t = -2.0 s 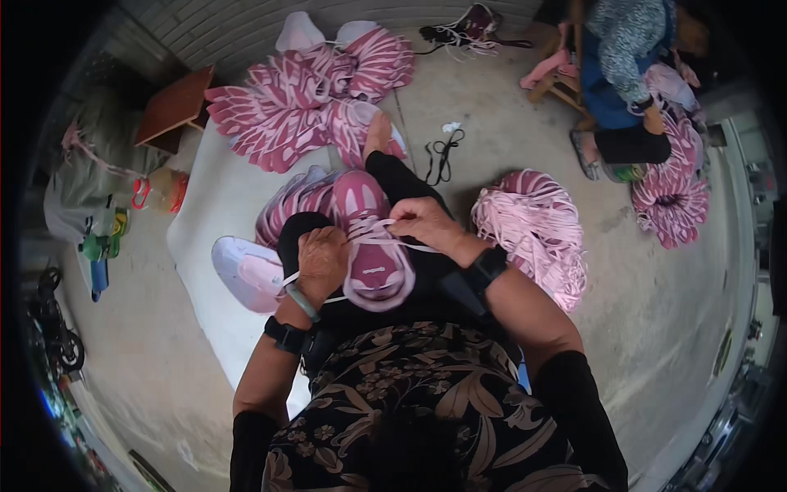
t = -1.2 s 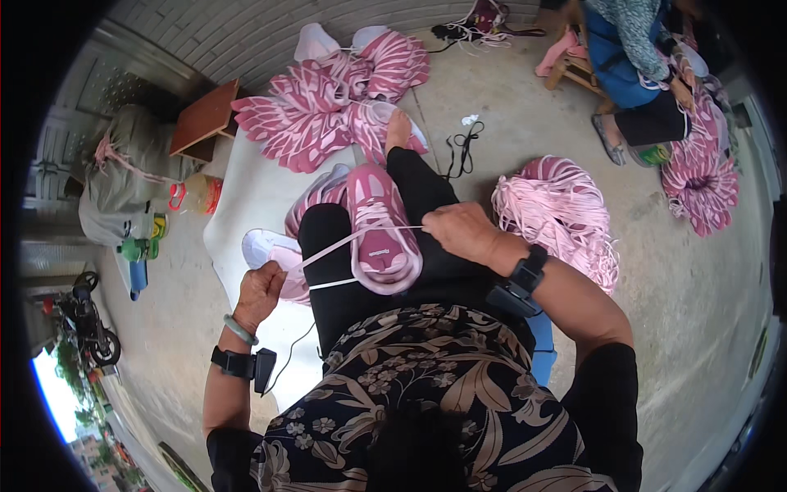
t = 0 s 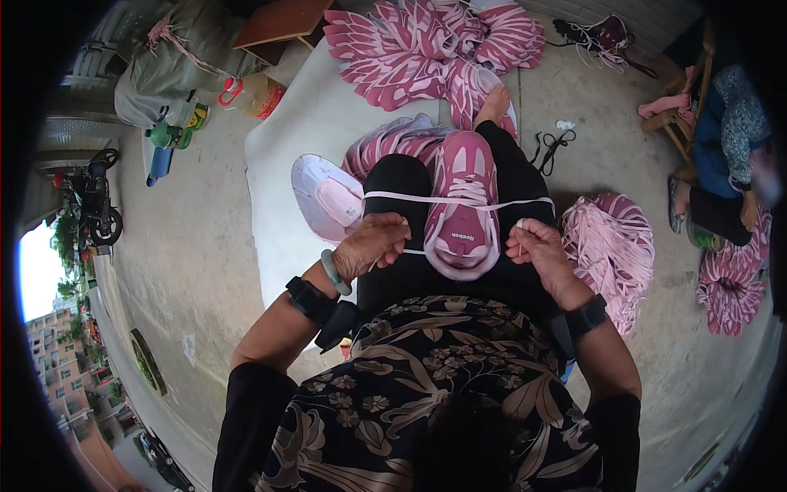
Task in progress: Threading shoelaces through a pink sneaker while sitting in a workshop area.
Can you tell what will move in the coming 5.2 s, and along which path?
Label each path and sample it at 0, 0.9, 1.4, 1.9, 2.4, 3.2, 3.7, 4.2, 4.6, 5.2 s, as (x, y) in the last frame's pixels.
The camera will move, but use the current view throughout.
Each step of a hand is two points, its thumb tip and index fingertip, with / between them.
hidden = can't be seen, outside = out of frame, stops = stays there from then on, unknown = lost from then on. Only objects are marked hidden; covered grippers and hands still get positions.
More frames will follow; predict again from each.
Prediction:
light pink shoelace: (465, 196) (463, 193) (463, 192) (465, 191) (466, 192) (469, 192) (446, 183) (449, 183) (452, 180) (484, 193)
left hand: (404, 225)/(403, 235) (413, 188)/(414, 192) (426, 190)/(427, 191) (430, 185)/(427, 189) (434, 189)/(434, 186) (442, 197)/(440, 195) (468, 207)/(449, 181) (449, 210)/(448, 199) (442, 203)/(447, 188) (449, 207)/(439, 196)
right hand: (517, 229)/(512, 234) (493, 198)/(496, 199) (490, 202)/(496, 202) (495, 206)/(496, 201) (496, 206)/(497, 203) (498, 206)/(500, 203) (524, 193)/(528, 196) (461, 212)/(462, 198) (456, 206)/(454, 201) (601, 311)/(604, 313)

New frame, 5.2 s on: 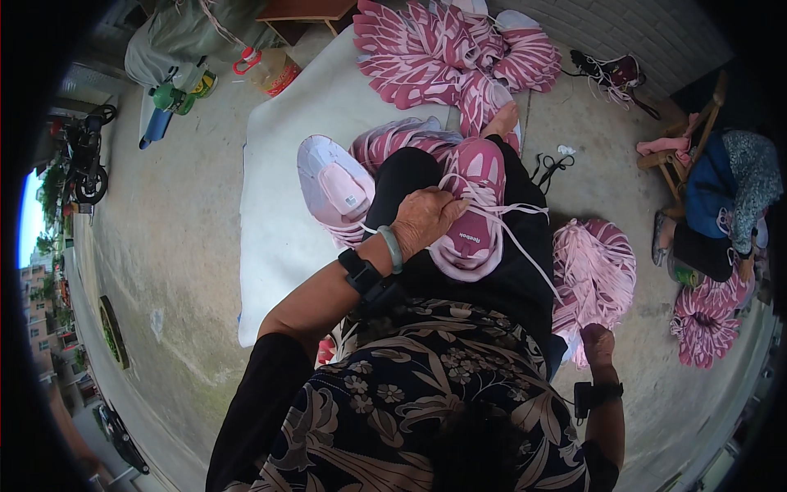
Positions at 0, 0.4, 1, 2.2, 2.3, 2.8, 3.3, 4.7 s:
pink sneaker upper: (471, 210) (468, 209) (470, 208) (488, 228) (488, 228) (488, 228) (488, 228) (468, 211)
light pink shoelace: (483, 203) (479, 203) (478, 202) (585, 211) (598, 210) (720, 164) hidden (474, 200)
left hand: (459, 207)/(450, 196) (450, 176)/(456, 153) (458, 192)/(461, 197) (655, 192)/(620, 199) (686, 181)/(643, 198) unknown
right hand: (583, 327)/(585, 330) (521, 243)/(522, 229) (513, 249)/(510, 244) (745, 251)/(747, 235) (765, 236)/(760, 218) unknown

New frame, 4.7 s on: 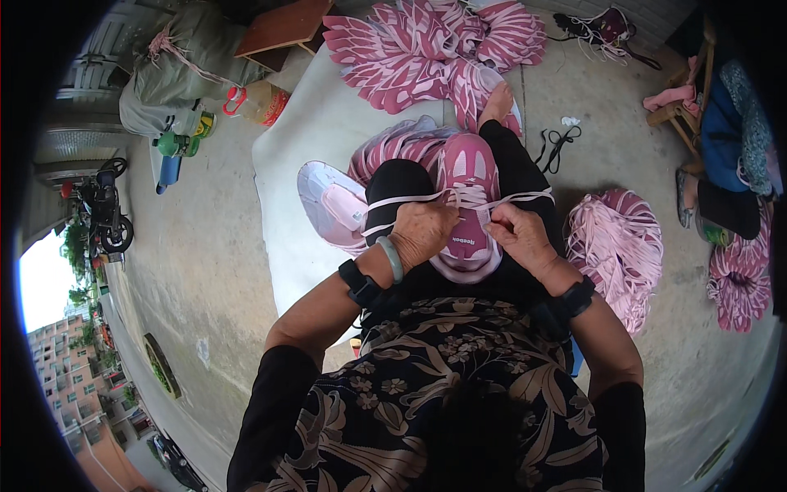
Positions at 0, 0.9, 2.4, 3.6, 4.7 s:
light pink shoelace: (470, 198) (472, 195) (476, 201) (482, 206) (500, 204)
left hand: (454, 222)/(452, 220) (457, 220)/(453, 218) (439, 185)/(467, 160) (468, 199)/(465, 196) (474, 227)/(476, 213)
right hand: (488, 227)/(499, 223) (488, 226)/(494, 217) (507, 226)/(508, 222) (551, 251)/(558, 227) (498, 224)/(507, 197)

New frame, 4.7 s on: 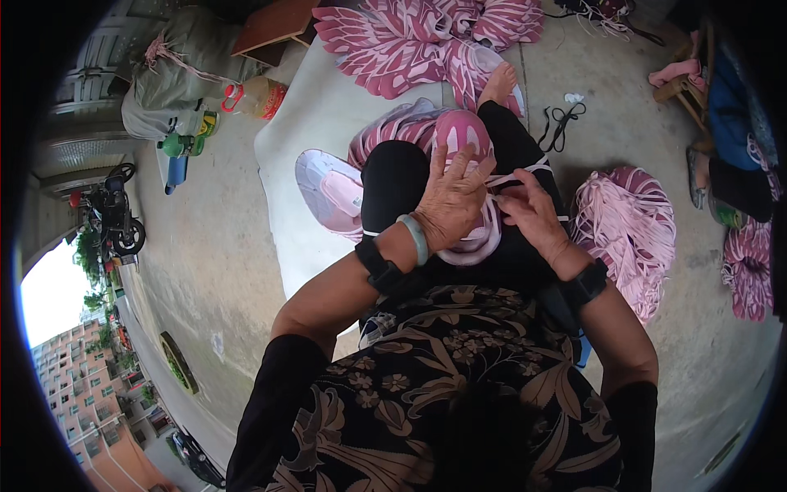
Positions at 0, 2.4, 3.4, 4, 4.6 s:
light pink shoelace: (502, 182) (493, 175) (468, 177) (474, 177) (481, 175)
left hand: (474, 206)/(475, 192) (459, 202)/(461, 187) (467, 212)/(469, 194) (468, 215)/(471, 205) (468, 223)/(472, 213)

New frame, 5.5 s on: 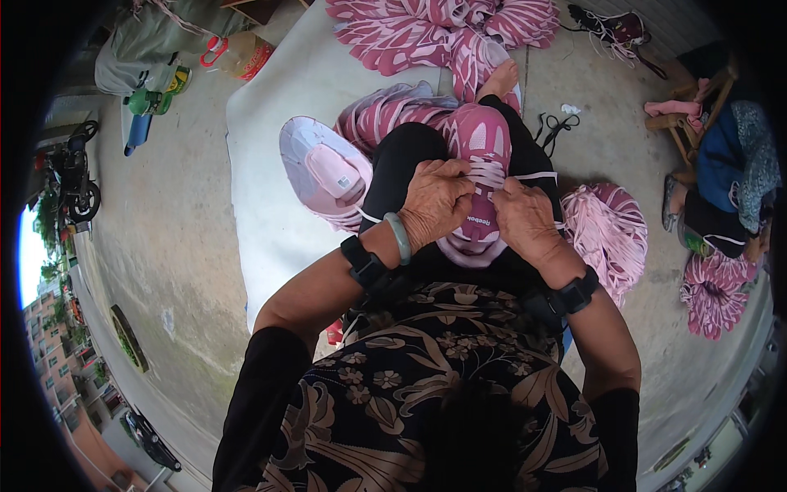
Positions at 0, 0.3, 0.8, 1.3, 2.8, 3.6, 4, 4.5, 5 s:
left hand: (463, 200)/(472, 190) (459, 198)/(470, 189) (460, 195)/(469, 185) (462, 194)/(465, 185) (388, 161)/(398, 150) (264, 200)/(264, 199) (275, 205)/(273, 204) (253, 202)/(251, 202) (156, 188)/(156, 191)
right hand: (504, 211)/(501, 204) (500, 202)/(497, 199) (495, 201)/(499, 196) (476, 193)/(478, 192) (533, 168)/(535, 163) (545, 197)/(542, 192) (513, 220)/(525, 207) (510, 225)/(519, 204) (706, 244)/(705, 234)

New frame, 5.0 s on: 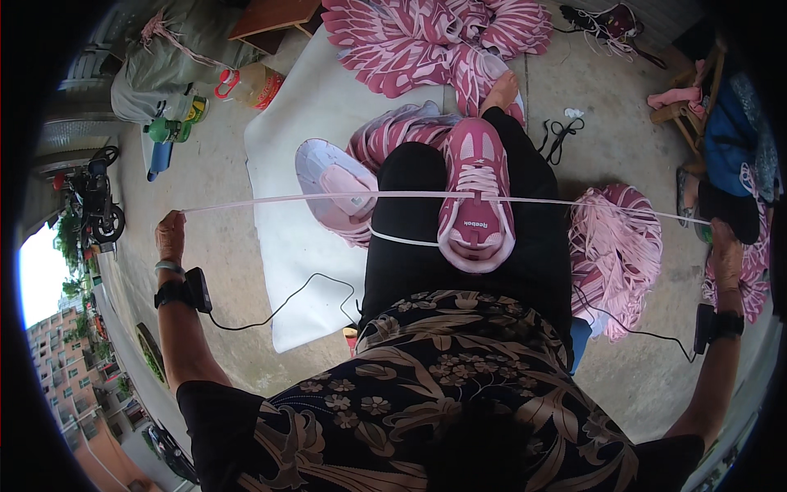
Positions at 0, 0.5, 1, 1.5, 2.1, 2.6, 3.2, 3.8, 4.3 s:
left hand: (180, 214)/(180, 216) (352, 224)/(351, 230) (444, 181)/(447, 186) (436, 195)/(437, 197) (441, 194)/(441, 204) (452, 192)/(453, 193) (466, 223)/(456, 187) (462, 219)/(459, 195) (438, 187)/(437, 161)
right hand: (717, 231)/(715, 220) (573, 221)/(570, 230) (508, 196)/(504, 196) (501, 196)/(503, 195) (499, 200)/(505, 198) (509, 199)/(516, 207) (478, 210)/(477, 202) (491, 213)/(495, 211) (592, 267)/(595, 267)

